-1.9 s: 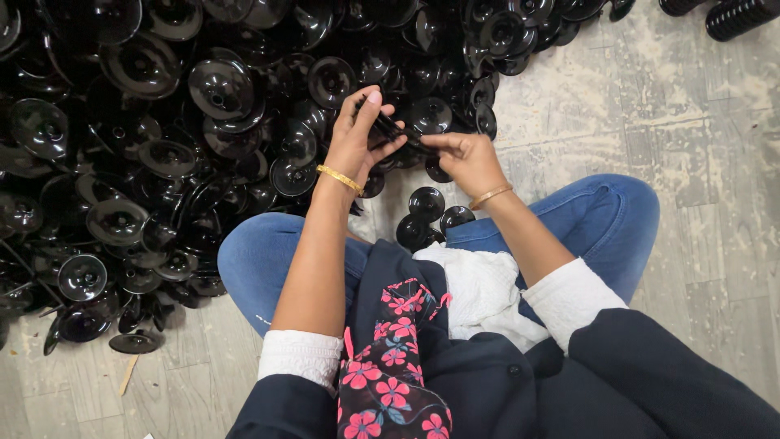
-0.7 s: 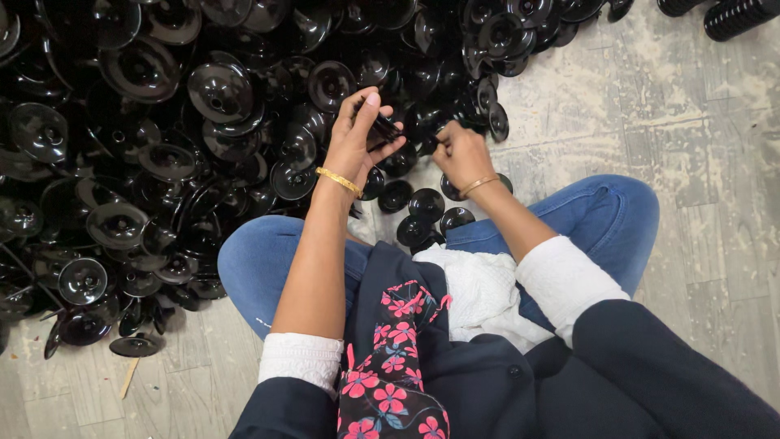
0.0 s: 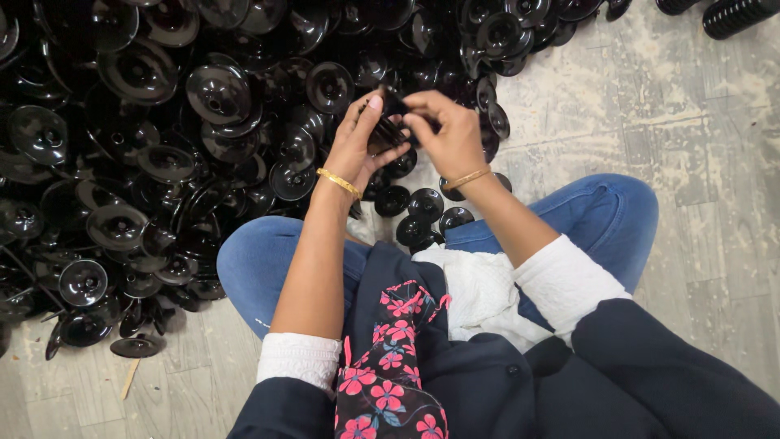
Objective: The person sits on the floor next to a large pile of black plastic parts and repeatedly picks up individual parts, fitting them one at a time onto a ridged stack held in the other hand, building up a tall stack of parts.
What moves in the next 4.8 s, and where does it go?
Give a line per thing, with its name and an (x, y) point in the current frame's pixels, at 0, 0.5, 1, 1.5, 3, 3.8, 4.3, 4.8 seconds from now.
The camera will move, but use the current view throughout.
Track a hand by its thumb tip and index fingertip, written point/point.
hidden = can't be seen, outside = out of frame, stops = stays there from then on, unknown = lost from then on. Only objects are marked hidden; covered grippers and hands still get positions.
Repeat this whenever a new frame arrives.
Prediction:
ridged stack of black plastic discs: (386, 128) (378, 124) (368, 117) (384, 127) (382, 128) (381, 127) (389, 126) (384, 120)
glossy black plastic disc: hidden hidden (381, 178) (395, 114) hidden hidden hidden hidden
glossy black plastic disc: hidden hidden hidden hidden (422, 124) (420, 123) (400, 97) hidden
left hand: (372, 101)/(381, 93) (357, 97)/(375, 85) (343, 92)/(354, 80) (366, 100)/(378, 88) (373, 102)/(371, 87) (371, 100)/(369, 89) (375, 102)/(378, 91) (365, 97)/(377, 85)
right hand: (408, 118)/(407, 102) (408, 131)/(395, 111) (397, 192)/(387, 163) (406, 119)/(394, 102) (423, 175)/(421, 156) (412, 173)/(416, 133) (409, 106)/(416, 96) (406, 116)/(411, 108)

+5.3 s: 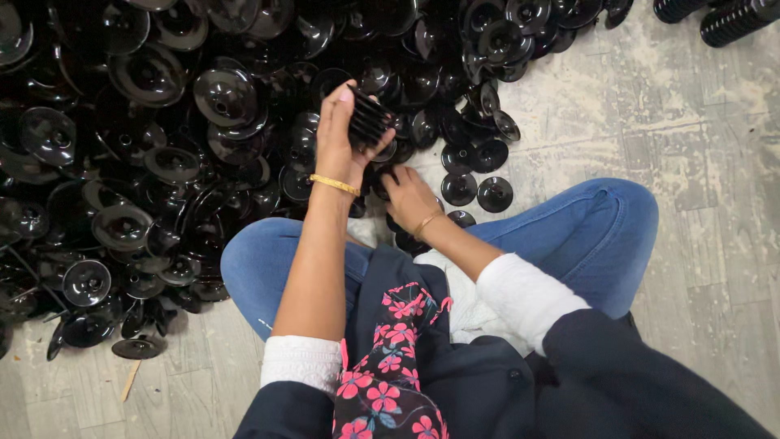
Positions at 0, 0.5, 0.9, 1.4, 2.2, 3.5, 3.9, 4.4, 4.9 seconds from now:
ridged stack of black plastic discs: (368, 118) (371, 116) (390, 128) (384, 125) (376, 119) (384, 122) (399, 132) (401, 129) (393, 122)
glossy black plastic disc: (386, 183) (405, 183) (440, 126) (448, 117) hidden hidden hidden hidden hidden
glossy black plastic disc: (400, 216) (400, 216) (400, 216) (400, 216) (400, 216) (406, 235) (426, 109) hidden hidden
glossy black plastic disc: hidden hidden hidden hidden hidden hidden (458, 224) (458, 224) (451, 205)
left hand: (342, 94)/(352, 83) (346, 92)/(355, 82) (374, 101)/(384, 91) (366, 98)/(378, 91) (352, 95)/(365, 86) (363, 100)/(374, 97) (379, 106)/(391, 106) (377, 107)/(388, 106) (371, 104)/(380, 101)
right hand: (387, 201)/(383, 177) (411, 192)/(405, 176) (444, 130)/(450, 115) (446, 115)/(445, 103) (408, 177)/(406, 173) (424, 244)/(405, 241) (438, 110)/(436, 93) (437, 145)/(424, 113) (447, 206)/(460, 195)

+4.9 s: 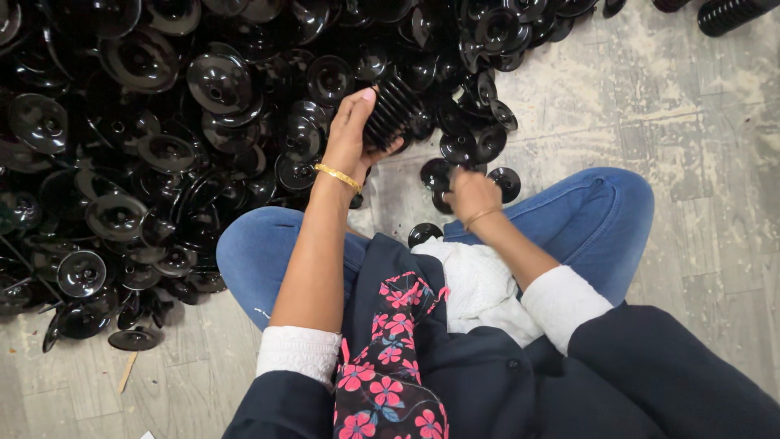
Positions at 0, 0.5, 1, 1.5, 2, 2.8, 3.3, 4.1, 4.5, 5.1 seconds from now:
ridged stack of black plastic discs: (390, 112) (394, 117) (408, 123) (409, 133) (613, 46) (767, 47) hidden hidden hidden hidden
glossy black plastic disc: (448, 198) (436, 118) (424, 94) hidden hidden hidden hidden hidden hidden hidden
left hand: (368, 93)/(377, 91) (368, 92)/(383, 96) (386, 102)/(401, 108) (370, 102)/(407, 125) (376, 137)/(386, 133) (375, 175)/(381, 176) (376, 179)/(379, 175) (346, 139)/(325, 102) (374, 147)/(375, 112) (360, 122)/(355, 99)
right hand: (445, 198)/(458, 187) (440, 128)/(442, 106) (437, 99)/(438, 89) (414, 174)/(414, 109) (586, 47)/(638, 33) (724, 32)/(764, 19) unknown

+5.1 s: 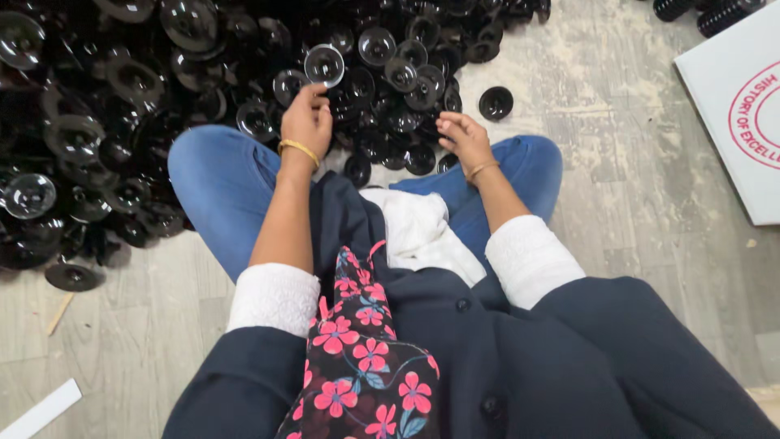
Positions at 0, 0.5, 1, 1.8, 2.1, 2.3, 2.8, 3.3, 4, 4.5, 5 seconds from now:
ridged stack of black plastic discs: hidden hidden hidden (353, 150) (347, 141) (346, 137) (341, 135) (351, 142) (370, 144) (368, 150) (362, 150)
glossy black plastic disc: (376, 196) (376, 196) (376, 196) (372, 196) (369, 197) (368, 197) (368, 198) (384, 137) hidden hidden hidden
left hand: (327, 103)/(323, 81) (329, 98)/(329, 84) (345, 126)/(348, 120) (350, 152)/(338, 125) (346, 141)/(336, 124) (345, 137)/(335, 121) (338, 135)/(337, 109) (349, 139)/(348, 117) (361, 126)/(374, 140) (369, 129)/(367, 128) (360, 126)/(363, 124)
right hand: (439, 114)/(434, 104) (441, 110)/(434, 103) (418, 144)/(416, 139) (373, 208)/(382, 194) (370, 210)/(376, 194) (370, 211)/(376, 197) (367, 210)/(384, 195) (397, 163)/(397, 131) (386, 145)/(382, 128) (406, 144)/(397, 135) (412, 147)/(412, 142)

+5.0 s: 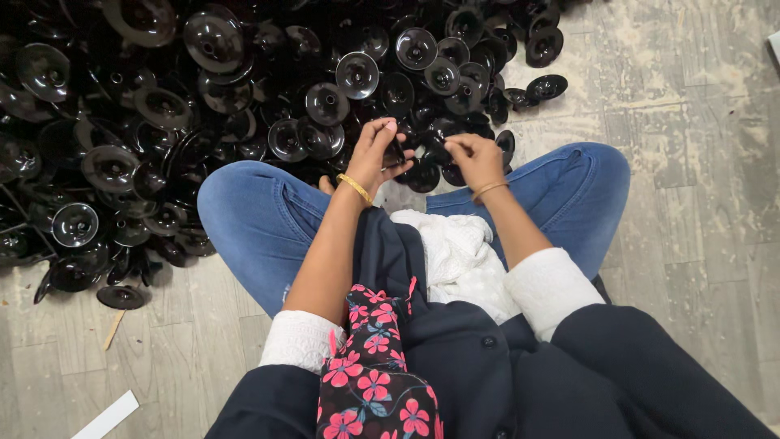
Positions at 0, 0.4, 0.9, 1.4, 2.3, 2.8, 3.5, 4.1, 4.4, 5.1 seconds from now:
ridged stack of black plastic discs: (392, 151) (400, 155) (399, 147) (397, 144) (394, 143) (389, 143) (379, 137) (295, 100) (275, 98) (356, 122)
glossy black plastic disc: (439, 141) (438, 138) (423, 123) hidden hidden hidden hidden hidden hidden hidden
glossy black plastic disc: hidden hidden hidden hidden hidden (439, 160) (446, 140) (449, 138) (452, 137) (484, 114)
left hand: (391, 126)/(393, 122) (400, 130)/(404, 127) (392, 124)/(400, 124) (386, 121)/(393, 116) (382, 118)/(385, 116) (378, 117)/(381, 119) (364, 112)/(365, 111) (260, 86)/(269, 83) (237, 91)/(247, 85) (338, 96)/(338, 90)
right hand: (446, 145)/(446, 139) (455, 146)/(462, 139) (437, 138)/(444, 127) (422, 162)/(421, 135) (415, 160)/(414, 140) (436, 163)/(440, 152) (456, 140)/(458, 135) (464, 135)/(462, 130) (469, 131)/(467, 128) (491, 117)/(490, 110)

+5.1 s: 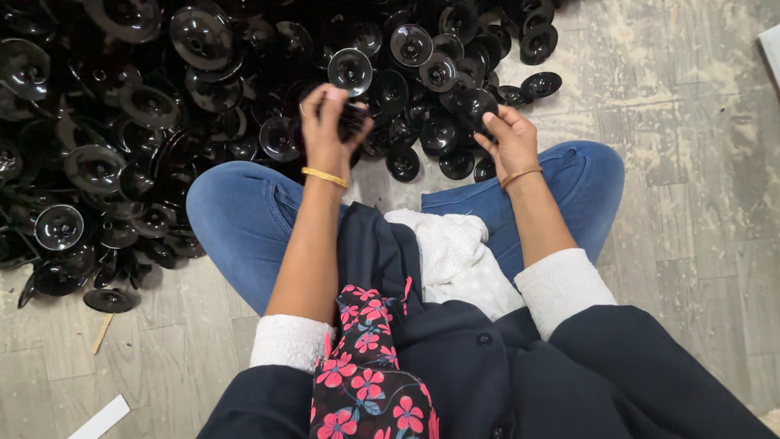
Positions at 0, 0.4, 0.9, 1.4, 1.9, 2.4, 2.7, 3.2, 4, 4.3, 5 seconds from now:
ridged stack of black plastic discs: (349, 119) (386, 141) (386, 146) (391, 141) (392, 146) (388, 143) (387, 135) (395, 133) (384, 129) (394, 133) (379, 127)
glossy black plastic disc: (478, 111) (427, 104) hidden hidden hidden hidden hidden hidden hidden hidden hidden
glossy black plastic disc: (540, 85) (540, 85) (540, 85) (545, 84) (472, 101) hidden hidden hidden hidden hidden hidden
glossy black plastic disc: (438, 72) (438, 72) (438, 72) (438, 72) (438, 72) (438, 72) (444, 69) (406, 111) hidden hidden hidden
glossy black plastic disc: hidden hidden hidden hidden hidden hidden hidden hidden (433, 107) (411, 103) hidden
left hand: (331, 93)/(331, 87) (378, 111)/(388, 116) (371, 115)/(383, 116) (379, 118)/(383, 113) (382, 120)/(392, 118) (372, 117)/(385, 115) (367, 111)/(377, 108) (374, 112)/(387, 106) (361, 110)/(371, 105) (372, 112)/(384, 115) (352, 109)/(366, 110)
right hand: (485, 114)/(484, 107) (437, 112)/(434, 95) (412, 158)/(396, 131) (512, 100)/(506, 73) (471, 112)/(466, 98) (418, 162)/(398, 129) (443, 83)/(440, 66) (427, 122)/(421, 110) (433, 107)/(434, 92) (428, 114)/(425, 101) (411, 119)/(394, 95)

